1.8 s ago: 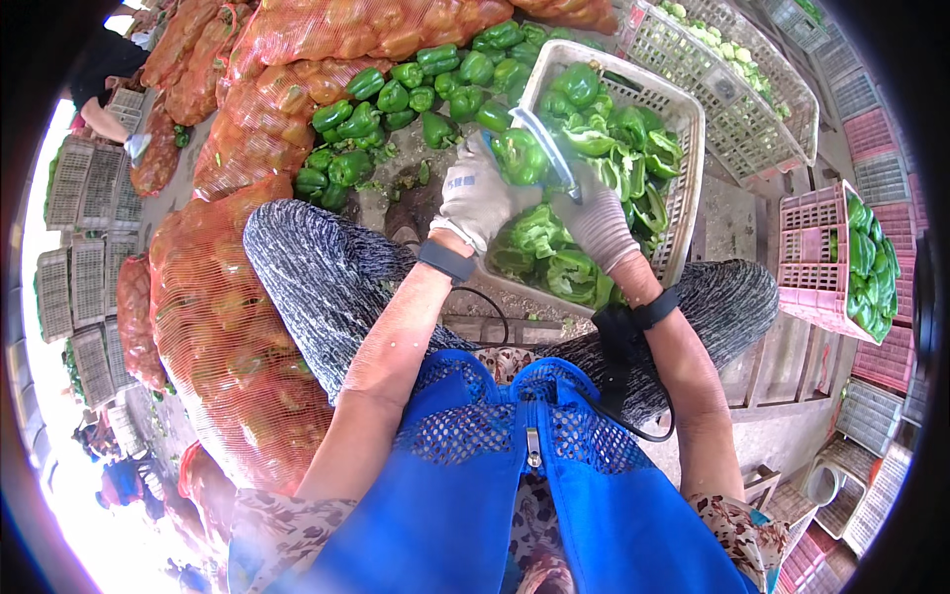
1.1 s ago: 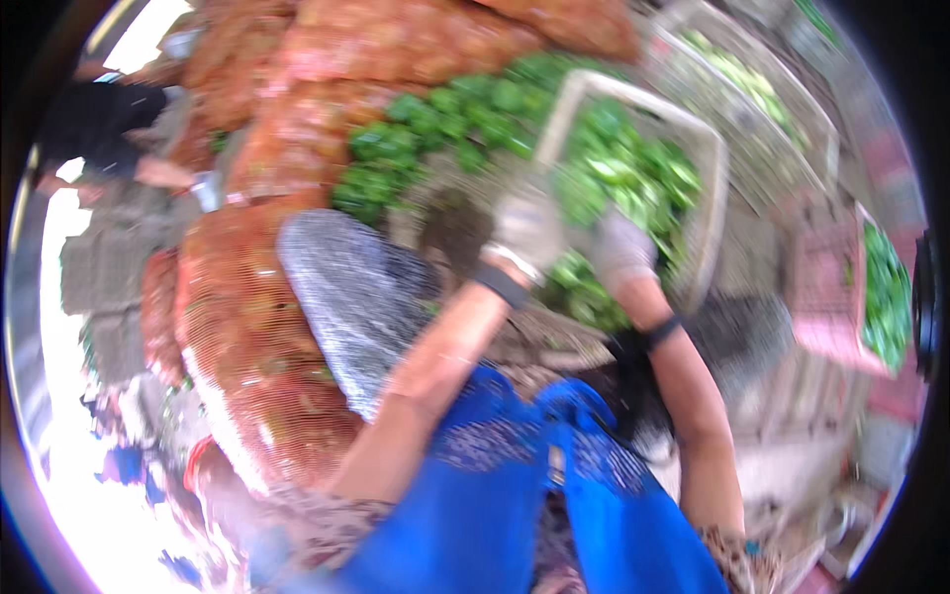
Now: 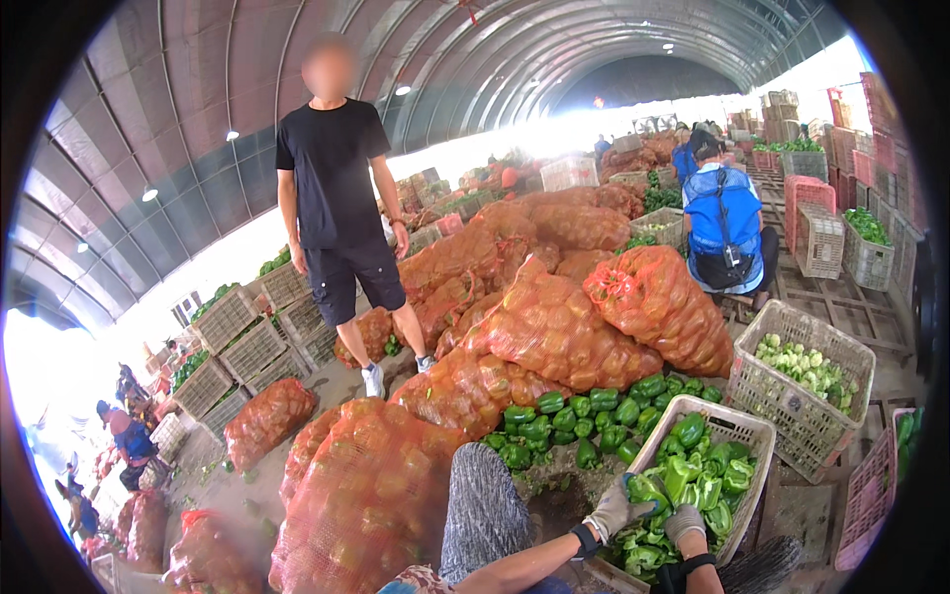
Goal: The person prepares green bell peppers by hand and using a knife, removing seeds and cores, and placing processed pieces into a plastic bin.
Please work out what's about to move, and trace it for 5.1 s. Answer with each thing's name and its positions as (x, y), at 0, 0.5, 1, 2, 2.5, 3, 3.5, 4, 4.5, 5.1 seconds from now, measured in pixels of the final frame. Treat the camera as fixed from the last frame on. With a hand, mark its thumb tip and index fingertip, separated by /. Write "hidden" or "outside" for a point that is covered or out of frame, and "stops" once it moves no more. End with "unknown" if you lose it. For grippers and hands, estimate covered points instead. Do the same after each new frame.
curved knife: hidden (698, 467) (703, 475) (737, 479) (732, 476) (735, 484) (745, 491) (742, 493) (719, 489) (727, 499)
green bell pepper: (646, 492) (657, 484) (670, 475) (700, 498) (688, 510) (681, 513) (683, 510) (676, 505) (670, 495) (689, 497)
left hand: (653, 503)/(633, 476) (657, 502)/(652, 464) (661, 488)/(658, 467) (701, 512)/(705, 472) (700, 523)/(710, 481) (681, 519)/(692, 482) (674, 497)/(685, 479) (656, 493)/(664, 473) (623, 452)/(640, 467) (631, 460)/(644, 470)
right hand: (671, 522)/(678, 516) (695, 481)/(678, 484) (677, 501)/(692, 499) (703, 517)/(726, 508) (699, 507)/(718, 498) (698, 509)/(721, 501) (700, 516)/(720, 509) (714, 503)/(705, 507) (698, 500)/(686, 500) (712, 505)/(697, 501)

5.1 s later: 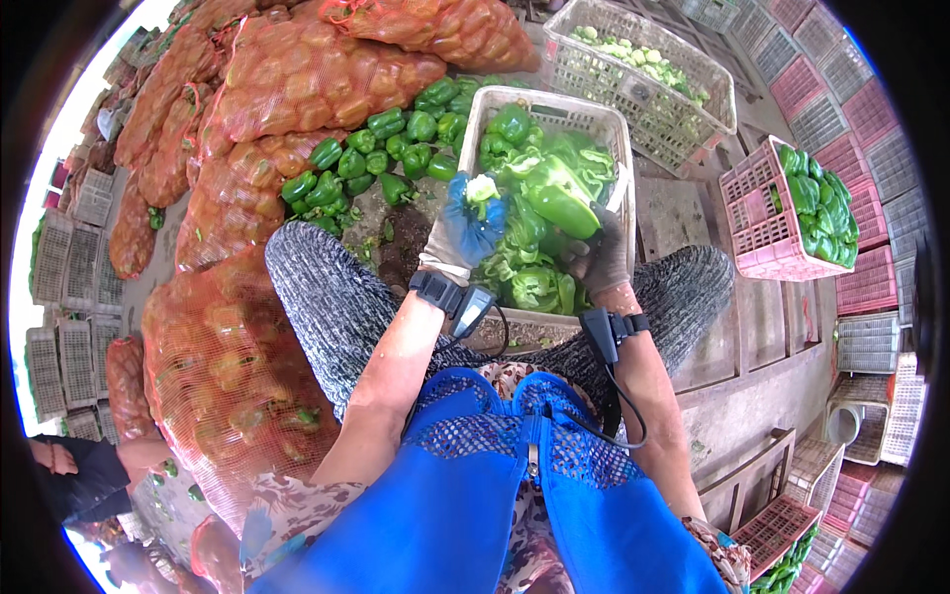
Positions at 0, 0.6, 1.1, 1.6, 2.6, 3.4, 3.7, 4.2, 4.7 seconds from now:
curved knife: (615, 196) (525, 192) (552, 185) (566, 185) (631, 216) (630, 227) (612, 228) (598, 225) (598, 222)
pale pepper core: (481, 190) (499, 209) (529, 207) (527, 221) (608, 75) hidden hidden hidden hidden
green bell pepper: hidden hidden hidden hidden hidden hidden hidden (538, 215) (547, 260)
left hand: (462, 173)/(485, 179) (479, 195)/(496, 205) (538, 221)/(521, 205) (506, 217)/(501, 208) (580, 62)/(585, 69) (505, 225)/(518, 175) (507, 228)/(515, 188) (530, 195)/(550, 199) (558, 234)/(573, 246)
right hand: (598, 206)/(573, 203) (514, 232)/(534, 206) (537, 221)/(534, 215) (544, 215)/(543, 225) (608, 227)/(597, 239) (614, 229)/(601, 232) (590, 232)/(582, 237) (573, 235)/(559, 245) (568, 265)/(550, 242)

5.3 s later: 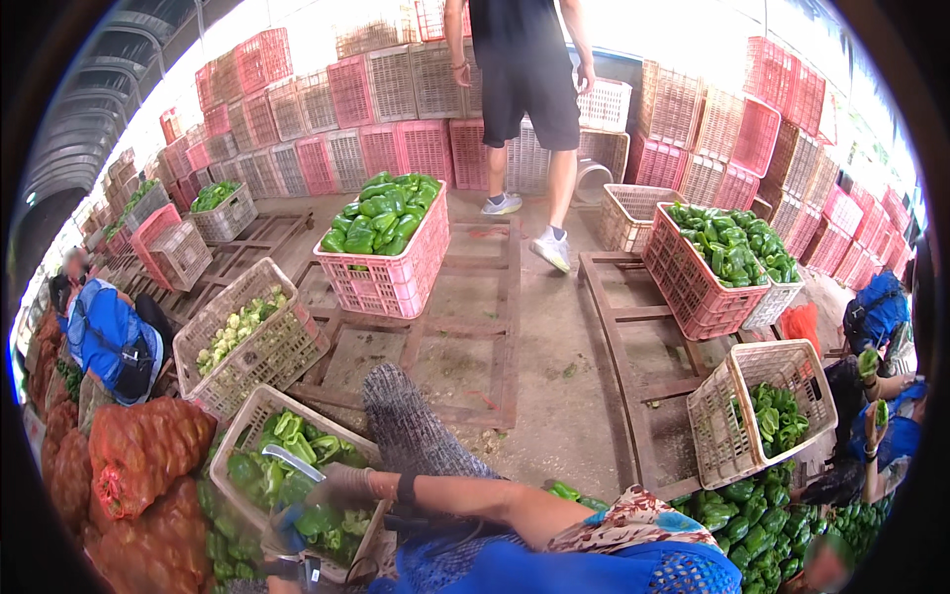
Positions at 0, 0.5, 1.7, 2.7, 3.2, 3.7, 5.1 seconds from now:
curved knife: (297, 465) (290, 456) (306, 443) (324, 445) (341, 418) (315, 399) (267, 371)
green bell pepper: (315, 518) (284, 480) (310, 493) (303, 502) hidden hidden hidden
left hand: (291, 503)/(306, 492) (295, 492)/(284, 482) (317, 485)/(300, 462) (284, 498)/(256, 482) (290, 501)/(263, 505) (306, 485)/(290, 472) (270, 454)/(265, 441)
right hand: (308, 502)/(312, 503) (306, 485)/(316, 471) (310, 469)/(313, 476) (316, 463)/(317, 487) (333, 445)/(337, 451) (316, 416)/(315, 430) (270, 386)/(266, 400)

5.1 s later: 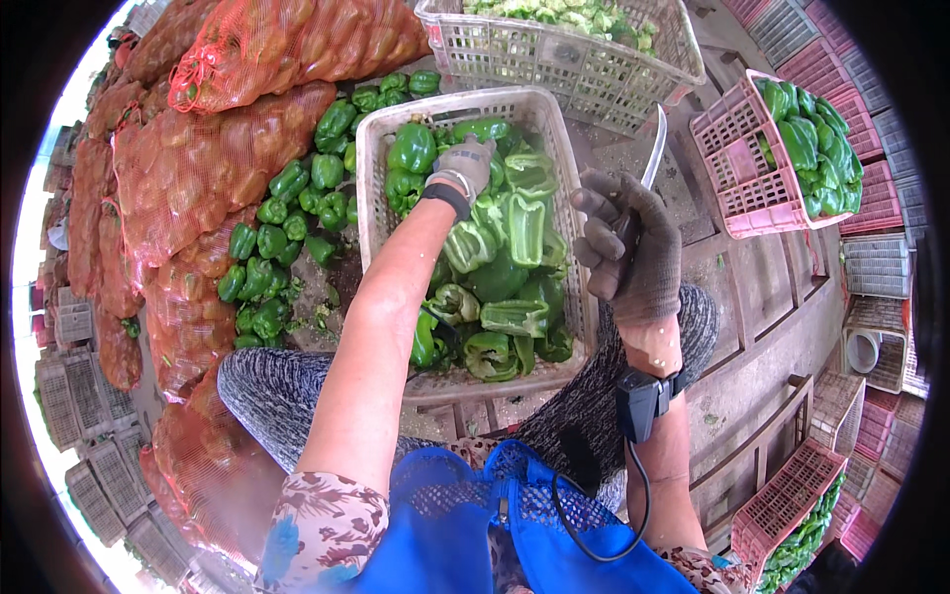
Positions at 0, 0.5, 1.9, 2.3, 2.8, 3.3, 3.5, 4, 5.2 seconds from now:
curved knife: (652, 163) (656, 168) (672, 172) (648, 163) (658, 161) (626, 156) (655, 162) (659, 164) (454, 219)
left hand: (473, 164)/(483, 143) (505, 135)/(497, 100) (508, 251)/(492, 216) (449, 356)/(439, 336) (529, 326)/(523, 287) (574, 340)/(586, 325) (570, 291)/(586, 270) (556, 225)/(559, 216) (345, 243)/(340, 250)
right hand: (630, 185)/(594, 181) (646, 183)/(605, 179) (658, 181)/(609, 182) (631, 166)/(583, 168) (631, 162)/(587, 167) (608, 157)/(574, 164) (639, 161)/(605, 161) (649, 166)/(611, 168) (464, 245)/(463, 255)

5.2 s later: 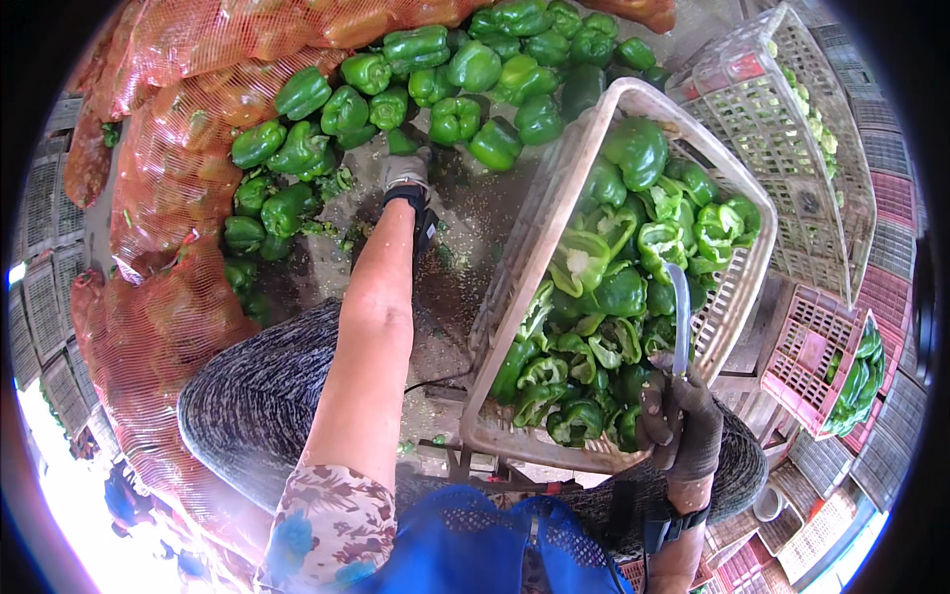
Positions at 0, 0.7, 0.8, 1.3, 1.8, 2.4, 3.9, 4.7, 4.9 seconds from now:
curved knife: (681, 327) (742, 300) (729, 321) (854, 352) (717, 393) (688, 366) (633, 369) (718, 391) (734, 381)
green bell pepper: (404, 143) (574, 292) (595, 342) (640, 465) (655, 441) (641, 408) (660, 396) (636, 379) (638, 375)
left hand: (426, 154)/(413, 157) (537, 246)/(600, 206) (573, 302)/(627, 258) (628, 470)/(686, 421) (679, 446)/(679, 393) (625, 444)/(638, 384) (647, 434)/(654, 353) (617, 385)/(602, 328) (616, 382)/(608, 326)
right hand: (688, 382)/(658, 364) (676, 377)/(689, 331) (657, 396)/(697, 339) (818, 377)/(828, 361) (707, 407)/(674, 416) (677, 392)/(648, 394) (620, 407)/(605, 389) (649, 424)/(665, 399) (674, 408)/(684, 385)

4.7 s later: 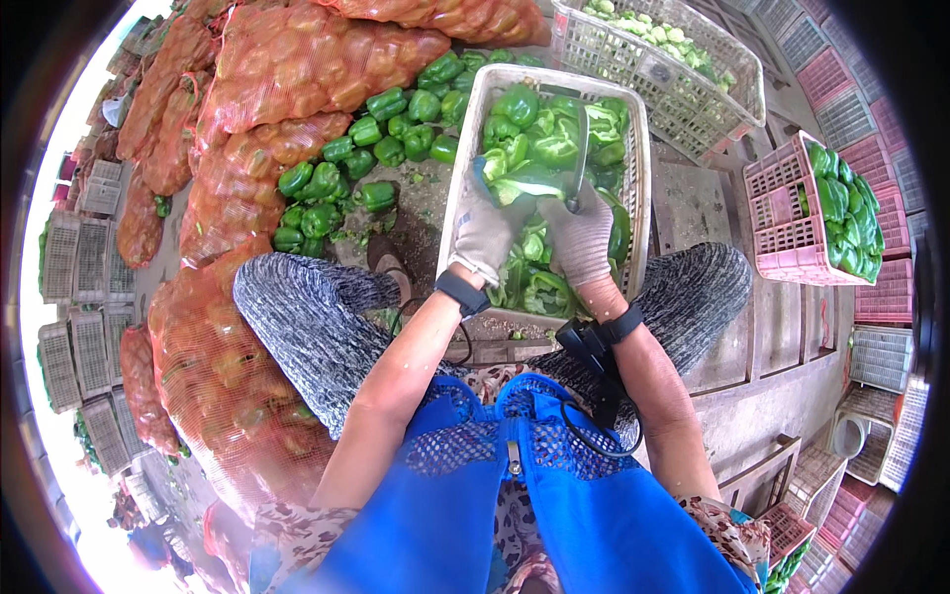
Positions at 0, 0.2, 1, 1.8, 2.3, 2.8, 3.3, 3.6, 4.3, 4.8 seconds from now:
curved knife: (580, 156) (598, 153) (633, 139) (481, 215) (569, 148) (565, 170) (566, 161) (532, 158) (520, 174) (561, 172)
green bell pepper: (527, 184) (533, 188) (557, 177) hidden hidden hidden hidden hidden hidden hidden
pale pepper core: hidden hidden (434, 175) (513, 199) (518, 190) (527, 204) (517, 202) (499, 203) (508, 210) (473, 186)
left hand: (523, 200)/(488, 161) (526, 204)/(494, 162) (449, 167)/(436, 154) (493, 183)/(512, 188) (521, 193)/(528, 186) (516, 204)/(524, 201) (515, 226)/(502, 195) (511, 216)/(498, 198) (516, 219)/(504, 200) (447, 166)/(489, 161)
right hand: (547, 201)/(553, 185) (566, 191)/(569, 179) (589, 172)/(594, 162) (517, 233)/(510, 200) (543, 189)/(543, 185) (555, 196)/(553, 200) (549, 199)/(545, 193) (523, 202)/(520, 197) (513, 220)/(517, 213) (536, 203)/(551, 179)

